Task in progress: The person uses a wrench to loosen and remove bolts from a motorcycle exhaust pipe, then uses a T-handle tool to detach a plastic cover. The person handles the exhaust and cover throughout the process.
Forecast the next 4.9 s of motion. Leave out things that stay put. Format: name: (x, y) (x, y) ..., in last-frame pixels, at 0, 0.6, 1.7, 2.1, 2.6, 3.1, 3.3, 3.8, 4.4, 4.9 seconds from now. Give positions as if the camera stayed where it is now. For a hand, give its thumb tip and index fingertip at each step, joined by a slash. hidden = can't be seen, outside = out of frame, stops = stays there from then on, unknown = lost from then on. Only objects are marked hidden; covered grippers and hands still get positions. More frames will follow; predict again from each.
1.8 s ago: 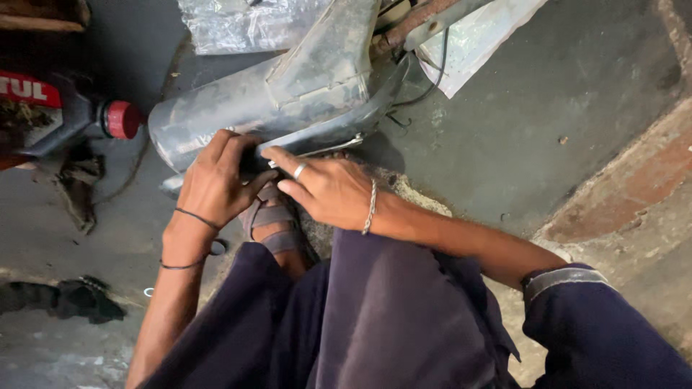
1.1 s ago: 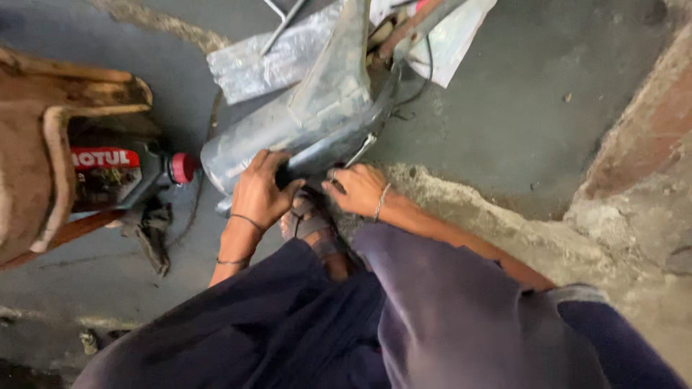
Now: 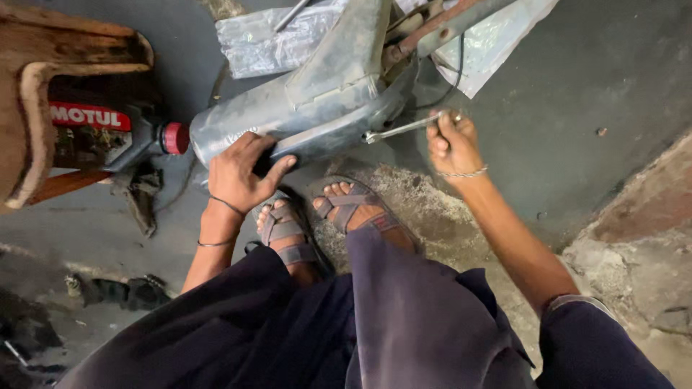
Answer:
silver open-ended wrench: (411, 126) (338, 158) (416, 119) (340, 159) (363, 153) (446, 147) (396, 166) (374, 162) (360, 161) (367, 154)
grey motorcycle exhaust with plastic cover: (303, 108) (297, 120) (293, 113) (301, 117) (302, 118) (306, 122) (304, 120) (300, 118) (296, 116) (295, 113)
left hand: (295, 159)/(273, 143) (296, 164)/(280, 148) (290, 157)/(271, 139) (293, 162)/(278, 144) (300, 166)/(280, 151) (306, 171)/(285, 158) (299, 166)/(279, 152) (297, 163)/(277, 148) (293, 160)/(274, 144) (292, 157)/(271, 141)
right hand: (445, 115)/(434, 113) (294, 174)/(302, 157) (446, 102)/(439, 105) (300, 168)/(289, 179) (340, 173)/(340, 162) (451, 187)/(453, 156) (399, 178)/(385, 170) (370, 173)/(365, 171) (356, 169)/(350, 168) (362, 165)/(356, 167)

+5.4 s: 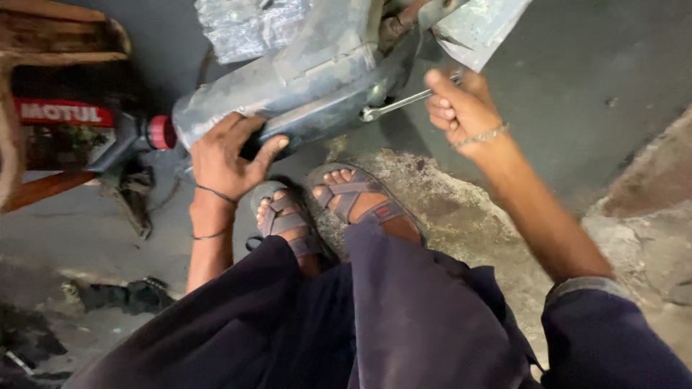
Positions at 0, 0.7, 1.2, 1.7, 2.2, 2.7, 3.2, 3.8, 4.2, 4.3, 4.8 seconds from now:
silver open-ended wrench: (411, 98) (336, 142) (350, 149) (402, 129) (403, 106) (347, 156) (391, 141) (488, 89) (390, 170) (379, 165) (370, 159)
small silver bolt: (368, 113) (374, 124) (372, 124) (372, 126) (377, 126) stops
grey motorcycle exhaust with plastic cover: (289, 92) (296, 99) (296, 100) (294, 99) (297, 101) (298, 102) (297, 103) (298, 105) (297, 103) stops
left hand: (286, 140)/(263, 124) (287, 148)/(273, 134) (294, 149)/(273, 135) (294, 150)/(271, 135) (298, 153)/(275, 139) (301, 155)/(281, 143) (297, 153)/(275, 138) (304, 159)/(282, 146) (299, 152)/(275, 137) stops
right hand: (434, 81)/(434, 81) (287, 170)/(289, 148) (307, 183)/(326, 170) (431, 139)/(408, 145) (425, 97)/(408, 96) (305, 188)/(310, 170) (407, 162)/(383, 151) (518, 95)/(504, 78) (383, 201)/(377, 194) (372, 193)/(367, 188) (358, 186)/(353, 179)

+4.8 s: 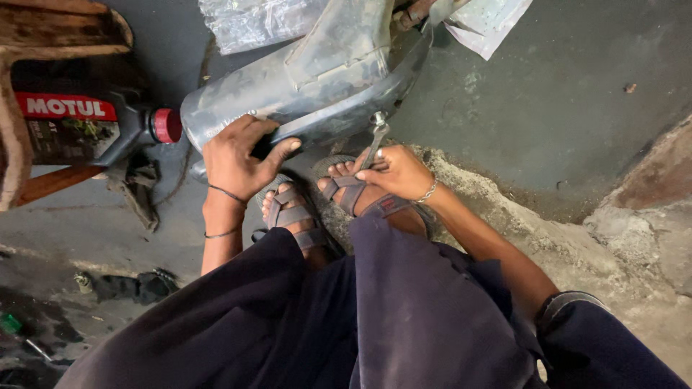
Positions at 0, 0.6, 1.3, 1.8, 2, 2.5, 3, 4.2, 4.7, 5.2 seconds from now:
silver open-ended wrench: (373, 149) (365, 146) (426, 97) (357, 134) (386, 127) (445, 104) (449, 88) stops
small silver bolt: (379, 118) (380, 118) (378, 117) (375, 110) (375, 109) (375, 118) (375, 118) (385, 118) (388, 114) (383, 131)
left hand: (300, 142)/(275, 127) (300, 142)/(276, 127) (297, 141)/(274, 126) (291, 133)/(269, 117) (289, 132)/(268, 116) (293, 136)/(271, 121) (294, 136)/(270, 120) (291, 134)/(269, 113) (352, 137)/(353, 109) (369, 138)/(366, 122)
right hand: (361, 177)/(356, 169) (347, 171)/(343, 167) (455, 82)/(457, 84) (313, 165)/(324, 158) (386, 151)/(385, 154) (447, 130)/(442, 121) (412, 121)/(420, 102) (386, 124)/(394, 114) (388, 125)/(395, 113) (383, 140)/(389, 126)

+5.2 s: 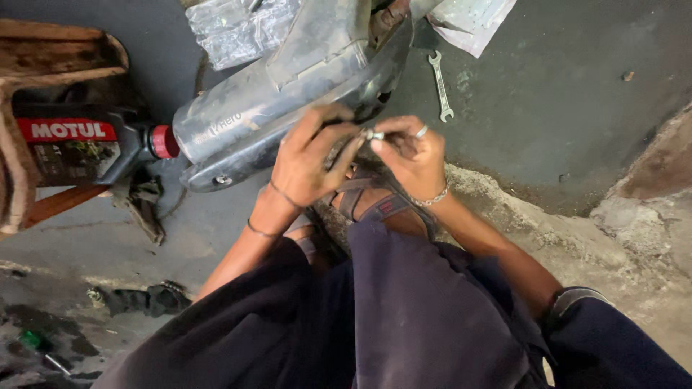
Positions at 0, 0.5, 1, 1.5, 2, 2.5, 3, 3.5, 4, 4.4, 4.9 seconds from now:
small silver bolt: (374, 135) (357, 160) (355, 157) (350, 155) (353, 156) (350, 152) (346, 151) (348, 150) (357, 143) (348, 146) (351, 150)
left hand: (358, 143)/(353, 128) (339, 159)/(347, 167) (351, 165)/(349, 155) (348, 166)/(346, 151) (349, 166)/(349, 150) (346, 163)/(345, 148) (342, 159)/(343, 147) (345, 160)/(345, 149) (323, 161)/(333, 129) (331, 163)/(338, 124) (338, 163)/(345, 123)
right hand: (375, 144)/(379, 130) (361, 165)/(364, 153) (361, 162)/(367, 158) (365, 153)/(368, 159) (364, 140)/(366, 168) (366, 136)/(365, 165) (354, 164)/(355, 141) (359, 153)/(359, 146) (367, 150)/(364, 141) (356, 153)/(359, 143) (359, 156)/(363, 145)

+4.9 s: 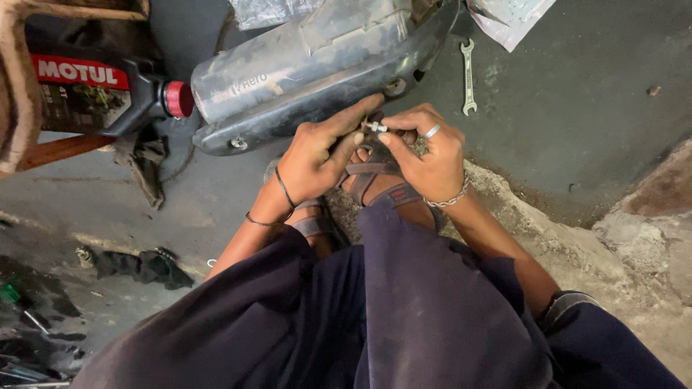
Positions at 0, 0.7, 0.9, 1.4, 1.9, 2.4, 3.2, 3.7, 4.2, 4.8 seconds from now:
small rusty nut: (364, 126) (370, 130) stops
left hand: (362, 137)/(375, 94) (364, 133)/(364, 121) (362, 133)/(366, 122) (366, 135)/(367, 122) (367, 137)/(368, 124) (369, 140)/(371, 126) (367, 135)/(369, 123) (365, 135)/(366, 123) (364, 134)/(364, 122) (374, 146)/(371, 118)
right hand: (384, 132)/(390, 120) (382, 135)/(390, 123) (381, 137)/(388, 123) (381, 135)/(387, 122) (385, 129)/(389, 132) (388, 123)/(388, 139) (380, 137)/(387, 124) stops

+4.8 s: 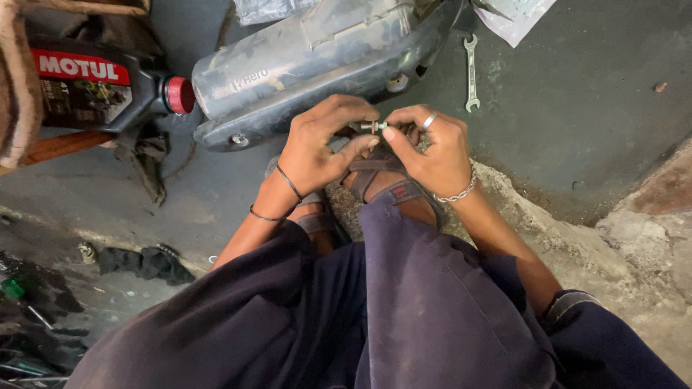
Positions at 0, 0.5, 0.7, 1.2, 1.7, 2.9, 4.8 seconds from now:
small silver bolt: (376, 125) (378, 127) (379, 128) (381, 127) (379, 128) (516, 67) hidden
left hand: (375, 142)/(372, 113) (375, 143)/(373, 118) (376, 142)/(373, 117) (376, 145)/(375, 119) (376, 142)/(373, 115) (245, 146)/(234, 140) (230, 148)/(212, 132)
right hand: (389, 129)/(392, 119) (397, 120)/(393, 129) (399, 125)/(399, 114) (391, 128)/(396, 120) (393, 117)/(389, 135) (516, 74)/(519, 57) outside/(117, 25)

